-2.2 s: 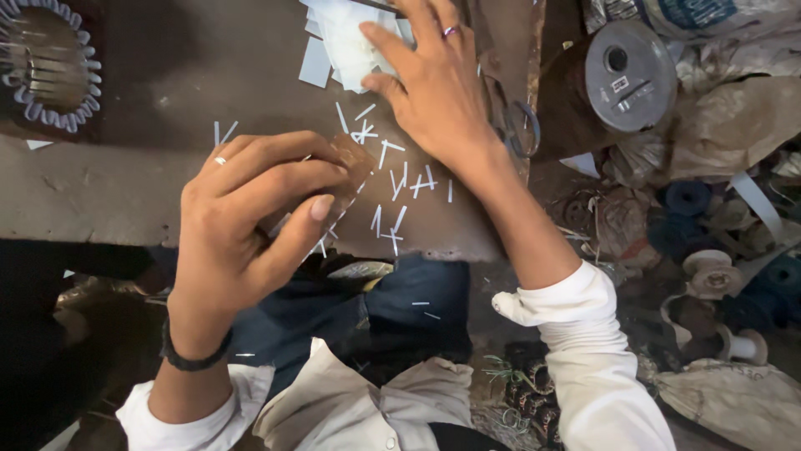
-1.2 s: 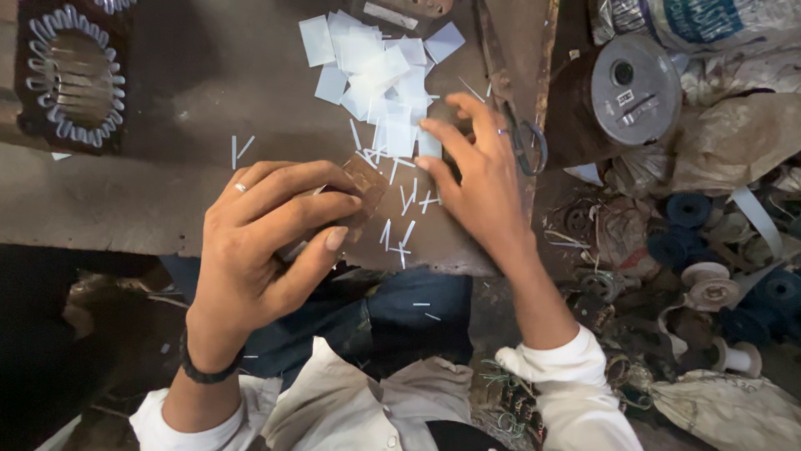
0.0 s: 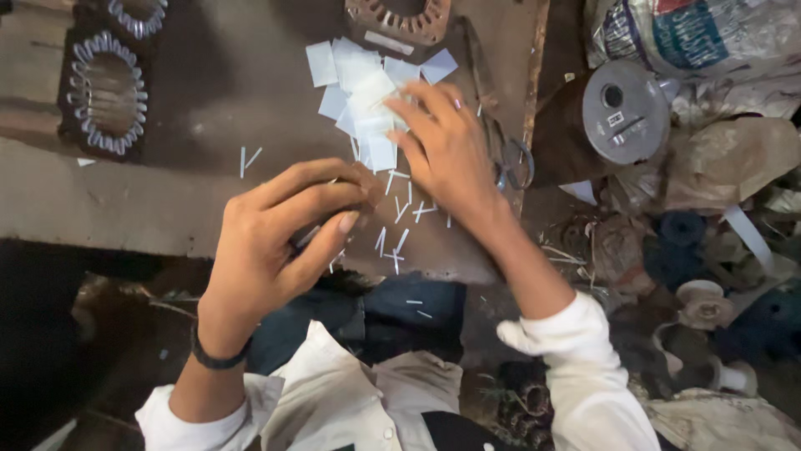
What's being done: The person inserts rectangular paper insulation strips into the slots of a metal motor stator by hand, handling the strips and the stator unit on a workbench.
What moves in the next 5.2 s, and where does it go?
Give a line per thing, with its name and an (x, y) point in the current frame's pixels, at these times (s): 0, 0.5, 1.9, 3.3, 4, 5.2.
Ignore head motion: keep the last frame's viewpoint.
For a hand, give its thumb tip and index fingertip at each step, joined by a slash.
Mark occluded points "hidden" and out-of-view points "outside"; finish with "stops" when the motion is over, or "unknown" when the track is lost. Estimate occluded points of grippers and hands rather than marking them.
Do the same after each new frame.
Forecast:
metal stator with long white label: (335, 210) (342, 211) (353, 200) (353, 200) (325, 210) (306, 198)
white insulation paper piece: hidden hidden (451, 195) (395, 300) (364, 242) (349, 226)
left hand: (351, 217)/(358, 197) (361, 213)/(369, 195) (396, 193)/(380, 156) (350, 300)/(350, 287) (275, 247)/(302, 224) (244, 228)/(286, 221)
right hand: (392, 136)/(390, 105) (371, 102)/(375, 69) (465, 191)/(477, 156) (411, 299)/(409, 291) (373, 246)/(382, 240) (350, 237)/(356, 217)

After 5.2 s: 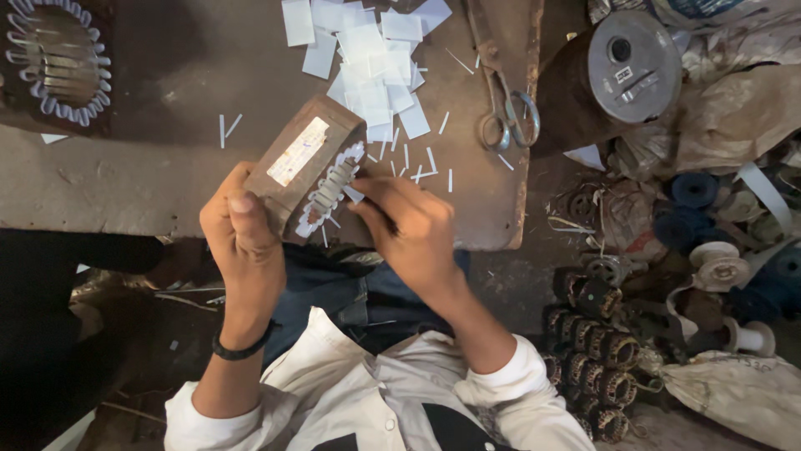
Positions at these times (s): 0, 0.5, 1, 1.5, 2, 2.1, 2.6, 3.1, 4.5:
metal stator with long white label: (305, 165) (329, 190) stops
white insulation paper piece: hidden hidden hidden hidden hidden hidden hidden (408, 55) (386, 297)
left hand: (239, 199)/(286, 191) (274, 235)/(303, 204) (277, 241)/(307, 203) (252, 300)/(259, 275) (362, 278)/(365, 275) (365, 278)/(366, 275) (370, 277)/(372, 270) (377, 277)/(380, 268) (373, 302)/(381, 292)
right hand: (355, 205)/(360, 183) (383, 171)/(395, 148) (343, 54)/(363, 19) (357, 37)/(369, 30) (352, 51)/(362, 35) (347, 57)/(364, 42) (345, 55)/(357, 49) (423, 30)/(420, 29) (408, 289)/(398, 279)

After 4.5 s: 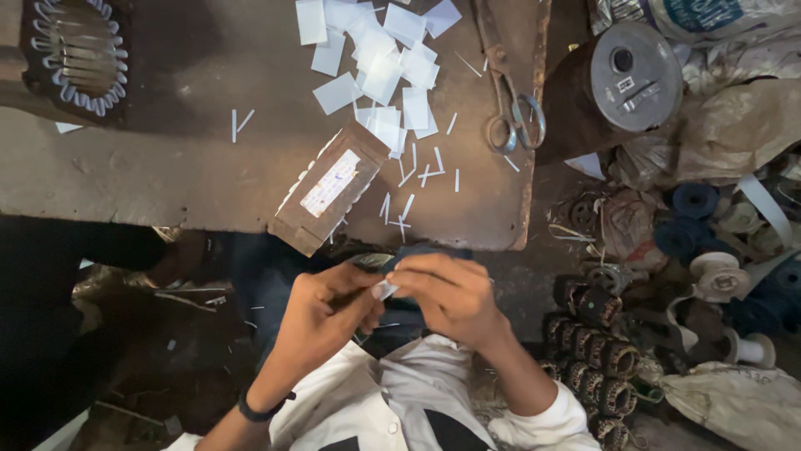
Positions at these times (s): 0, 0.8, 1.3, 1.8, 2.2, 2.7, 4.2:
metal stator with long white label: (329, 188) (328, 171) (336, 168) (351, 161) (357, 167) (332, 184) hidden
white insulation paper piece: (384, 289) (362, 198) (364, 182) (372, 192) (370, 187) hidden hidden
left hand: (371, 294)/(379, 285) (320, 160)/(287, 186) (334, 145)/(303, 177) (363, 134)/(318, 166) (368, 131)/(310, 163) (270, 178)/(270, 229) (92, 244)/(102, 249)
right hand: (406, 282)/(397, 271) (374, 205)/(381, 195) (370, 187)/(377, 176) (377, 200)/(383, 183) (378, 172)/(401, 153) (390, 163)/(403, 164) (390, 161)/(397, 157)

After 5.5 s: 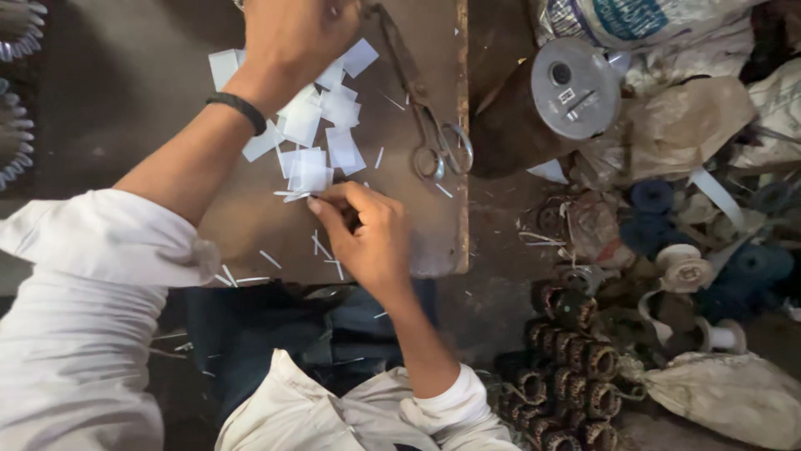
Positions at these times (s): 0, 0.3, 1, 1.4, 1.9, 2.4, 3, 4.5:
metal stator with QR sticker: (307, 13) (280, 63) (184, 241) (171, 244) stops
white insulation paper piece: hidden hidden hidden hidden hidden (310, 158) (323, 287) (278, 264)
left hand: (354, 10)/(335, 11) outside/(209, 5) (150, 241)/(179, 249) (131, 239)/(145, 217) (199, 350)/(163, 338) (310, 307)/(327, 302) (314, 297)/(311, 291) (218, 313)/(236, 305)
right hand: (315, 202)/(326, 198) (310, 202)/(318, 196) (244, 108)/(220, 70) (309, 143)/(293, 117) (306, 199)/(306, 160) (319, 178)/(317, 164) (333, 285)/(338, 265) (292, 266)/(286, 259)

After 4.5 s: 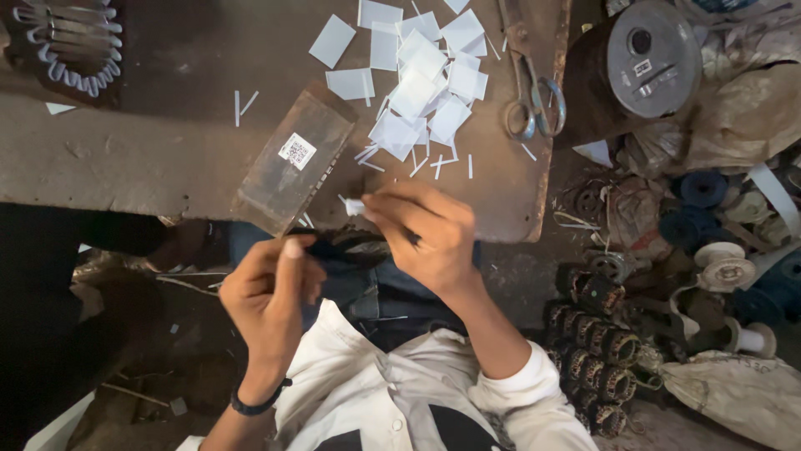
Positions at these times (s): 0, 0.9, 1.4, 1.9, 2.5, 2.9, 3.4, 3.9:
white insulation paper piece: (354, 205) (342, 188) (333, 184) (319, 179) (323, 173) (323, 173) (323, 173) hidden
white insulation paper piece: (394, 135) (394, 135) (394, 135) (394, 135) (406, 225) (415, 257) (407, 269) (405, 243)
left hand: (293, 245)/(308, 241) (239, 220)/(261, 149) (231, 224)/(258, 149) (216, 227)/(233, 144) (367, 275)/(358, 258) (398, 268)/(397, 257) (385, 274)/(390, 268) (351, 235)/(348, 203)
right hand: (372, 209)/(370, 200) (342, 196)/(354, 174) (345, 182)/(367, 158) (383, 180)/(397, 146) (425, 242)/(422, 242) (426, 247)/(439, 239) (425, 258)/(417, 252) (413, 242)/(416, 229)

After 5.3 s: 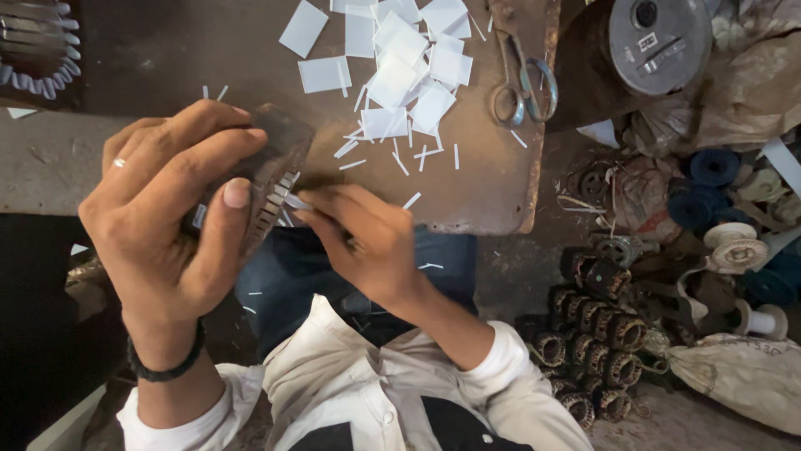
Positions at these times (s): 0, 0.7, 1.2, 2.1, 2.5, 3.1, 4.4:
metal stator with QR sticker: (250, 182) (250, 187) (272, 139) (262, 146) (262, 146) hidden (268, 168)
white insulation paper piece: (295, 200) (275, 196) hidden hidden hidden hidden hidden
white insulation paper piece: (384, 123) (376, 123) (389, 202) (400, 247) (378, 254) (355, 211) (304, 194)
left hand: (246, 175)/(250, 136) (233, 173)/(242, 133) (313, 109)/(299, 80) (379, 259)/(376, 248) (364, 261)/(364, 266) (341, 124)/(330, 104) (297, 149)/(310, 125)
right hand: (304, 214)/(310, 193) (355, 167)/(374, 129) (380, 235)/(387, 198) (421, 235)/(424, 237) (402, 252)/(385, 239) (376, 208)/(373, 198) (317, 194)/(333, 166)

